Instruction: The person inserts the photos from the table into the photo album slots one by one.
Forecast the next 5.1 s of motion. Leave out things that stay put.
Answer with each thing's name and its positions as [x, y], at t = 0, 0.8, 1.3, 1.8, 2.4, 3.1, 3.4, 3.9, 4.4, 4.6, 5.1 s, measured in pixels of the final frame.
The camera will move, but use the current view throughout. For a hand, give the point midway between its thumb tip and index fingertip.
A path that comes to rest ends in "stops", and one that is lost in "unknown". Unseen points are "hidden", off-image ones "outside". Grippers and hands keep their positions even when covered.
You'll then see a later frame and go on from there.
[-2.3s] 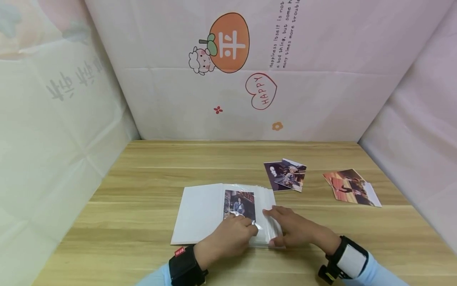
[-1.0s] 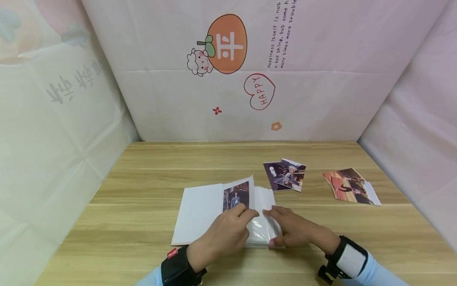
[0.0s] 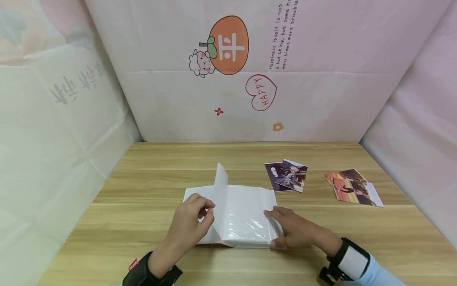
left hand: [215, 210] [192, 217] [189, 223] [189, 226] stops

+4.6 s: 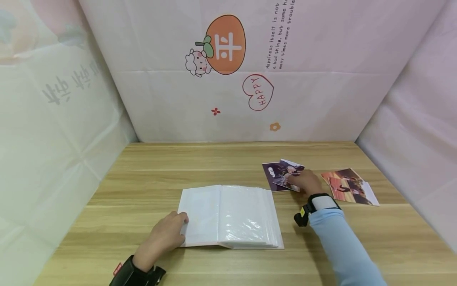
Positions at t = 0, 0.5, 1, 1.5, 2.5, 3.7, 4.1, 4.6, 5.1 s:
photo of white-haired character: [289, 175] [291, 178] [293, 179] [294, 179] [272, 163] [223, 161] [219, 163] stops
left hand: [189, 231] [189, 230] [190, 229] [196, 234] [202, 233] [204, 225] stops
right hand: [297, 181] [299, 188] [306, 186] [313, 183] [289, 165] [239, 167] [233, 168] stops

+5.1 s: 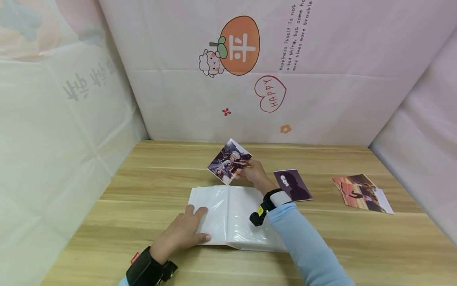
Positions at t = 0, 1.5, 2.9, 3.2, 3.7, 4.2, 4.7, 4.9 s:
photo of white-haired character: [229, 162] [218, 168] [215, 173] [214, 174] [215, 177] [215, 181] [214, 185] [214, 189]
left hand: [213, 223] [213, 230] stops
right hand: [243, 168] [235, 160] [229, 163] [229, 165] [229, 167] [229, 171] [229, 173] [228, 175]

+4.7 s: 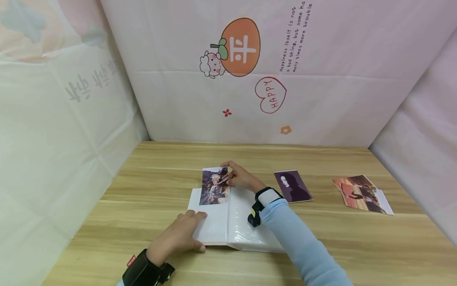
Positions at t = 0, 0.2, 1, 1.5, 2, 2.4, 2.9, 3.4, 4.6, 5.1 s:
photo of white-haired character: [215, 186] [214, 189] [212, 197] [211, 205] [210, 208] stops
right hand: [229, 174] [228, 176] [228, 181] [227, 186] [226, 189] [226, 190] [226, 189] [232, 185] [268, 206] [272, 214]

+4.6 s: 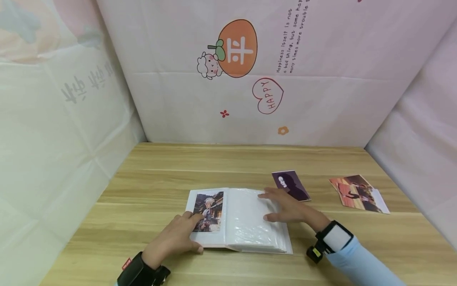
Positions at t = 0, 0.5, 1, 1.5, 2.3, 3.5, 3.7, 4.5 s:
left hand: [209, 233] [208, 233] [209, 233] [219, 229] [240, 245] stops
right hand: [266, 207] [270, 215] [271, 216] [271, 217] [272, 217] [279, 195] [285, 189] [298, 190]

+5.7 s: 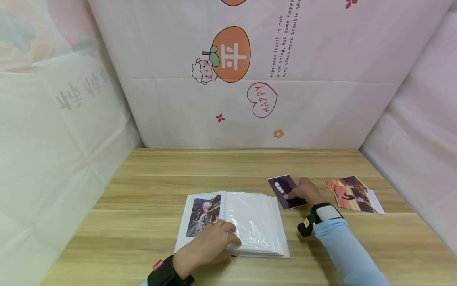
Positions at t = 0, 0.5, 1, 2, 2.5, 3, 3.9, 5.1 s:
dark purple portrait photo: [287, 191] [286, 187] [287, 187] [285, 176] [268, 166] [255, 169] [250, 176] [251, 178]
right hand: [297, 194] [300, 186] [300, 183] [299, 174] [281, 169] [268, 173] [264, 177] [264, 180]

